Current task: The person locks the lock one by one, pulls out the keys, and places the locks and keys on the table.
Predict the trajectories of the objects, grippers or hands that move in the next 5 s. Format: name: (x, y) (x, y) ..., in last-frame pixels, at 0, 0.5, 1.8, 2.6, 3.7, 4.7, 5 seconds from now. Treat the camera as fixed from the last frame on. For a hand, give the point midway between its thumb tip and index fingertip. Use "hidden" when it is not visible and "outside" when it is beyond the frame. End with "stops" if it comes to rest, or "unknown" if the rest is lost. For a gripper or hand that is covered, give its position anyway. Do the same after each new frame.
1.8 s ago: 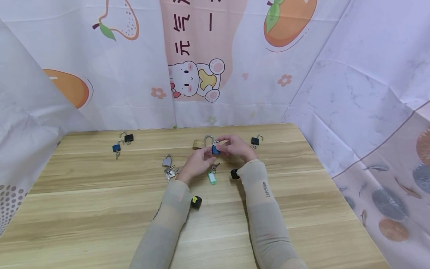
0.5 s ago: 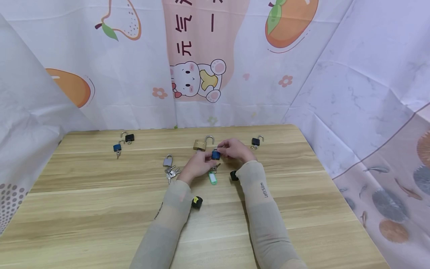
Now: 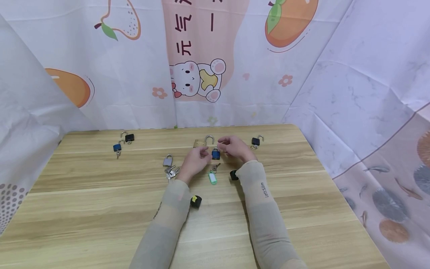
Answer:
left hand: (213, 152) (206, 145) (197, 146) (200, 142) stops
right hand: (221, 143) (213, 137) (208, 145) (206, 145) (206, 143) (213, 133) (214, 131)

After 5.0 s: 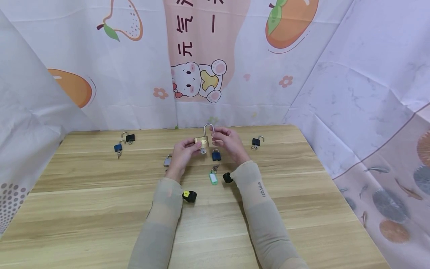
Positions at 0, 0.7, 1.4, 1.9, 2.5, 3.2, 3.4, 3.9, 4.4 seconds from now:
left hand: (203, 142) (205, 142) (210, 144) (209, 145) (205, 143) (204, 141) (203, 141) (195, 136) (196, 137)
right hand: (215, 132) (212, 128) (212, 128) (212, 130) (207, 131) (206, 128) (208, 125) (204, 135) (203, 136)

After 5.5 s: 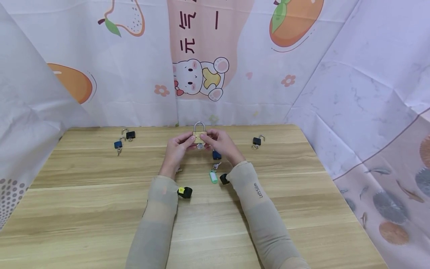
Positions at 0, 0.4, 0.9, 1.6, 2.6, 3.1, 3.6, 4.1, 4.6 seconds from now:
large brass padlock: (200, 136) (202, 131) (201, 132) (203, 132) (209, 129) (207, 131) (205, 132) (204, 134) (198, 138)
silver key of the brass padlock: (200, 146) (203, 143) (203, 143) (204, 143) (198, 158) (197, 162) (197, 163) (195, 166) (195, 166)
left hand: (197, 135) (203, 138) (206, 142) (207, 142) (202, 160) (200, 165) (199, 165) (202, 145) (198, 141)
right hand: (203, 137) (206, 132) (205, 132) (205, 132) (212, 129) (209, 131) (207, 133) stops

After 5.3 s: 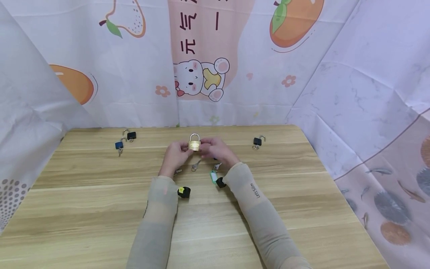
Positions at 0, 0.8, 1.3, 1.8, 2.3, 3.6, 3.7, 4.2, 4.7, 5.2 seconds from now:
small black padlock: (257, 141) (257, 141) (257, 141) (257, 141) (258, 141) (235, 155) (235, 155) (231, 146) stops
small key with ring: (255, 147) (255, 147) (255, 147) (255, 147) (255, 147) hidden hidden hidden hidden (230, 154)
left hand: (195, 149) (193, 151) (196, 143) (215, 144) (238, 154) (237, 156) (236, 155) (231, 150) (227, 148) (228, 146)
right hand: (202, 145) (200, 145) (205, 141) (242, 129) (263, 137) (239, 156) (239, 156) (235, 146) (231, 143) (233, 138)

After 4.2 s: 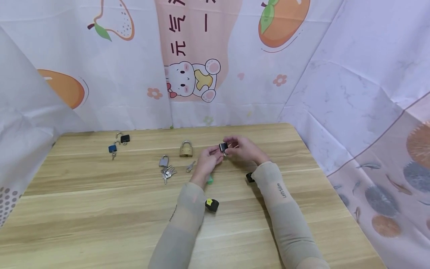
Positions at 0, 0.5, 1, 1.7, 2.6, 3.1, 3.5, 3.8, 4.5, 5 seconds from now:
right hand: (228, 146) (224, 143) (226, 138) (226, 138) (228, 136) (228, 138) stops

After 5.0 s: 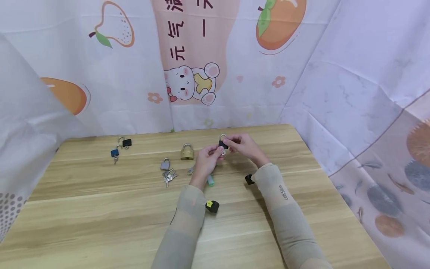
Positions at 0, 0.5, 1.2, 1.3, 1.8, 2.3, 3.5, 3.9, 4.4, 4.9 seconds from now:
small black padlock: (224, 143) (225, 140) (223, 141) (223, 141) (225, 138) (231, 135) (231, 142) (231, 143) (230, 145) (229, 154)
small key with ring: (223, 152) (225, 148) (224, 150) (223, 150) (226, 151) (230, 157) (230, 174) stops
left hand: (227, 147) (229, 149) (228, 149) (228, 149) (231, 153) (234, 159) (234, 170) (234, 166) (230, 154) (231, 158)
right hand: (227, 142) (229, 138) (227, 142) (227, 141) (230, 138) (236, 135) (235, 141) (235, 143) (234, 146) (234, 152)

